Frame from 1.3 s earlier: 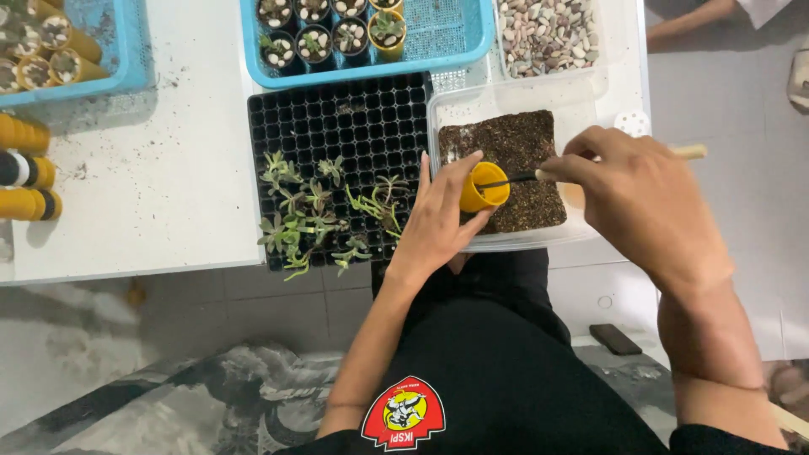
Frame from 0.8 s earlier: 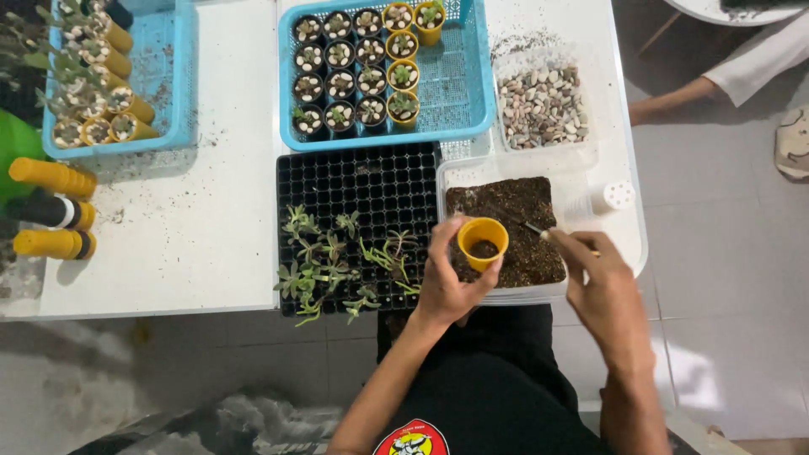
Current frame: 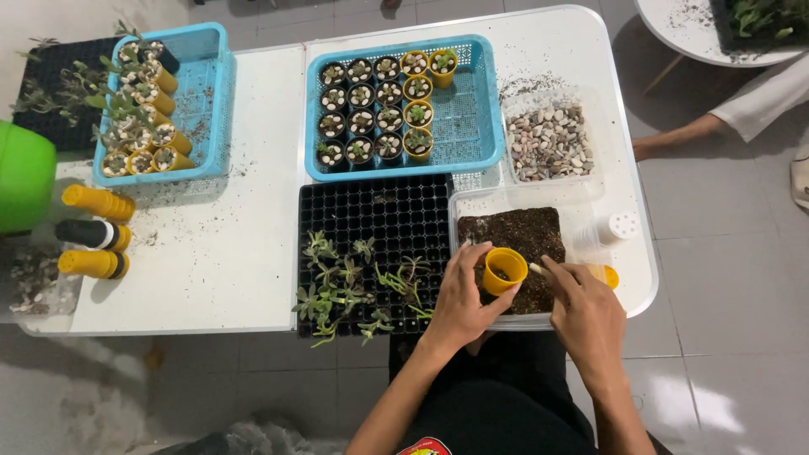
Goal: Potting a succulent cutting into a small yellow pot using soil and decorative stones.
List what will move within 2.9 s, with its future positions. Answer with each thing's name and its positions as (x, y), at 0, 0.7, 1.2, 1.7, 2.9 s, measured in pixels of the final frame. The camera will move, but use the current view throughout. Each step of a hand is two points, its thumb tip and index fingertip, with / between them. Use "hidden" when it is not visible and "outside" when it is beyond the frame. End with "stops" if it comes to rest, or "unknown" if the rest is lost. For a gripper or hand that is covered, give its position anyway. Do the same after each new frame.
small yellow pot: (503, 270) (512, 281) (511, 280) (511, 278) (521, 296)
mini trowel with wooden handle: (537, 269) (537, 268) (537, 267) (537, 269) (528, 251)
left hand: (517, 291)/(491, 247) (526, 300)/(500, 248) (524, 297)/(496, 244) (522, 295)/(492, 241) (527, 316)/(517, 278)
right hand: (551, 283)/(547, 256) (558, 288)/(547, 260) (558, 287)/(545, 262) (561, 289)/(544, 264) (548, 264)/(535, 257)

